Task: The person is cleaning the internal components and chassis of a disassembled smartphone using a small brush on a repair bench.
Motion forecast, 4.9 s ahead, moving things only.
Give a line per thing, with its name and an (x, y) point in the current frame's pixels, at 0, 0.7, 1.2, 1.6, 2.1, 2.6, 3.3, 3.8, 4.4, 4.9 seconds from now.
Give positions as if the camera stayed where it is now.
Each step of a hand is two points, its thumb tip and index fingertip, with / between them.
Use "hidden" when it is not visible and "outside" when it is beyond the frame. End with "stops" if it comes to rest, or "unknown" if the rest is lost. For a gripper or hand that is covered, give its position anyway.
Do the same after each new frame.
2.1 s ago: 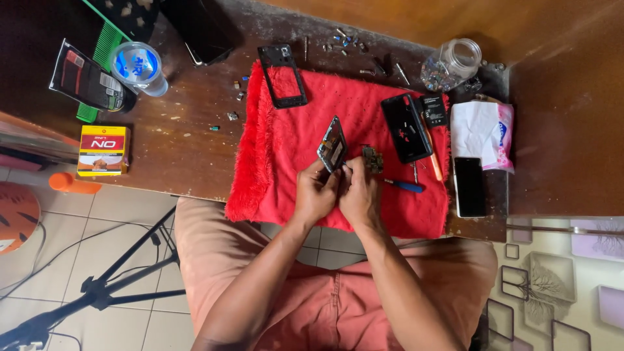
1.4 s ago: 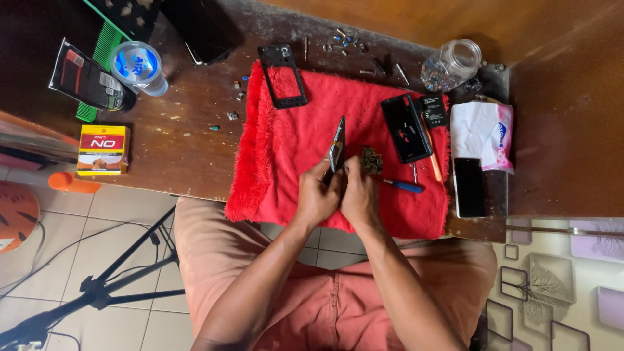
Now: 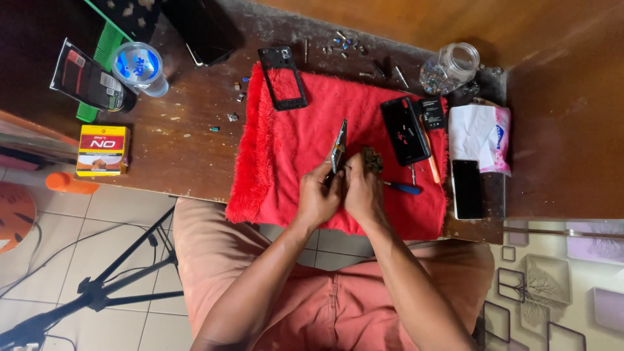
smartphone chassis with white label: (338, 146) (337, 146) (313, 138) (312, 142) (316, 142) (320, 144) (328, 147) (325, 150) (333, 154) (327, 151)
thin blue pry tool: hidden hidden (358, 170) (360, 178) (354, 187) (347, 187) (346, 187) hidden hidden hidden
left hand: (342, 174)/(343, 171) (341, 173)/(345, 172) (332, 163)/(330, 153) (322, 153)/(318, 138) (302, 150)/(328, 138) (296, 148)/(335, 143) (311, 158)/(339, 149) (326, 171)/(318, 135) (335, 176)/(325, 136) (324, 162)/(326, 134)
right hand: (348, 153)/(341, 173) (349, 163)/(347, 162) (352, 168)/(354, 158) (356, 174)/(350, 166) (348, 184)/(347, 179) (341, 183)/(341, 179) (341, 184)/(342, 181) (336, 185)/(334, 178) (337, 181)/(334, 178) (344, 192)/(340, 180)

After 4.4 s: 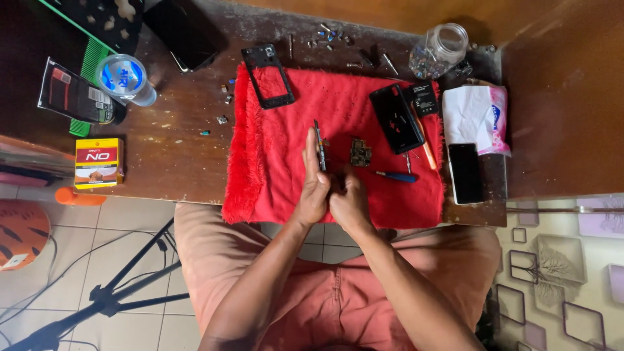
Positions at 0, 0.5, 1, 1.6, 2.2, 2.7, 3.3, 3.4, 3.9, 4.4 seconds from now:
smartphone chassis with white label: (320, 149) (314, 147) (343, 153) (321, 146) (323, 150) (318, 151) (311, 152) (310, 151) (303, 147) (304, 144)
left hand: (322, 171)/(311, 131) (312, 157)/(313, 129) (344, 180)/(334, 133) (318, 169)/(315, 130) (319, 174)/(316, 133) (313, 174)/(311, 132) (308, 166)/(309, 138) (310, 163)/(314, 138) (290, 155)/(316, 145) (273, 143)/(316, 134)
right hand: (329, 175)/(326, 173) (337, 186)/(332, 175) (339, 186)/(337, 171) (338, 185)/(338, 172) (337, 182)/(338, 173) (334, 178)/(326, 174) (329, 178)/(325, 170) (328, 178)/(325, 170) (330, 180)/(328, 172) (351, 180)/(347, 172)

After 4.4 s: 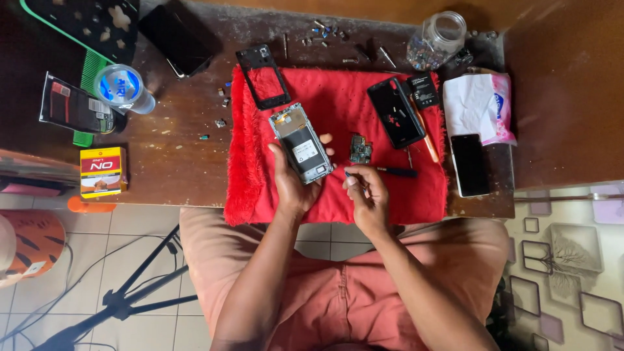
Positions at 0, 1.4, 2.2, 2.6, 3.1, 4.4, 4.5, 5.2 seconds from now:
smartphone chassis with white label: (301, 144) (315, 148) (314, 149) (311, 147) (307, 146) (313, 146) (312, 146) (308, 145)
thin blue pry tool: (355, 178) (359, 178) (361, 176) (364, 169) (362, 175) (364, 180) (362, 182) (344, 193)
left hand: (270, 145)/(312, 133) (298, 154)/(331, 141) (322, 146)/(336, 159) (311, 150)/(329, 144) (299, 146)/(324, 140) (320, 147)/(317, 146) (319, 148)/(316, 146) (316, 145)/(311, 139)
right hand: (351, 178)/(346, 170) (339, 175)/(341, 170) (343, 168)/(346, 167) (344, 166)/(344, 168) (336, 171)/(339, 168) (356, 182)/(356, 175) (362, 184)/(355, 185) (340, 189)/(338, 188)

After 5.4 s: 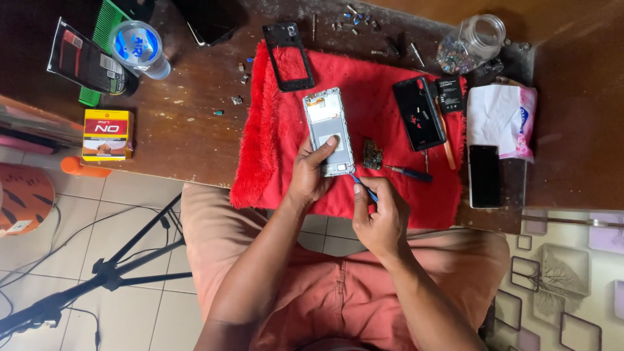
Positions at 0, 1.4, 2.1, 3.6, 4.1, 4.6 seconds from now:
thin blue pry tool: (366, 189) (360, 183) (366, 172) (354, 164) (366, 166) (369, 167)
right hand: (358, 182)/(359, 180) (352, 172)/(351, 175) (355, 169)/(356, 167) (352, 170)/(356, 172) (359, 165)/(361, 163) (362, 165)/(364, 163)

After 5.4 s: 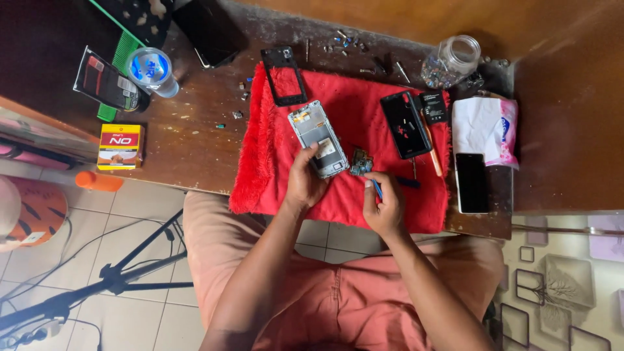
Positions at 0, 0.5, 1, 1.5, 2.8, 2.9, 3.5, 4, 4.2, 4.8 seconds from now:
smartphone chassis with white label: (319, 139) (329, 143) (322, 138) (329, 115) (328, 108) (328, 108) (330, 112) stops
thin blue pry tool: (376, 187) (379, 184) (364, 179) (364, 179) hidden hidden hidden hidden hidden hidden
blue-handled screwdriver: (408, 182) (408, 182) (394, 179) (418, 178) (376, 164) (376, 165) (374, 165) (366, 173) stops
left hand: (315, 139)/(325, 135) (283, 137)/(340, 132) (271, 135)/(332, 127) (263, 108)/(339, 103) (303, 100)/(344, 104) (304, 100)/(345, 104) (307, 105)/(347, 108) (313, 116)/(346, 117) (312, 116)/(346, 116) (307, 111)/(345, 111)
right hand: (370, 180)/(365, 176) (372, 179)/(370, 171) (387, 180)/(386, 171) (407, 174)/(414, 167) (355, 152)/(354, 146) (355, 152)/(356, 146) (347, 155)/(357, 152) (342, 164)/(344, 160) (343, 166)/(344, 163) (338, 162)/(346, 156)

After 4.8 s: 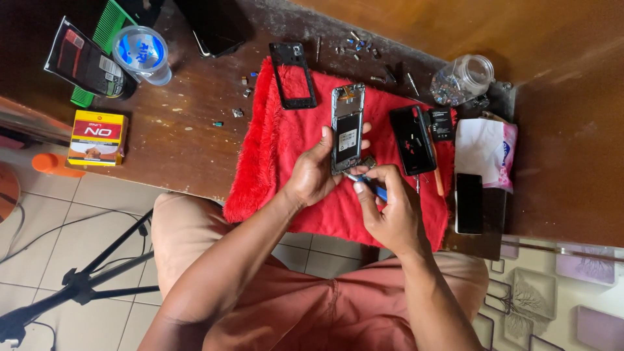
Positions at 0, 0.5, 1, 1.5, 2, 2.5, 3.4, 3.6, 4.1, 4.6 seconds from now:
right hand: (356, 182)/(364, 176) (351, 180)/(358, 176) (354, 179)/(350, 174) (362, 179)/(356, 172) (357, 179)/(355, 176) (362, 178)/(358, 177) (361, 177)/(353, 174) (359, 184)/(351, 180) (357, 179)/(354, 170) (358, 180)/(352, 176)

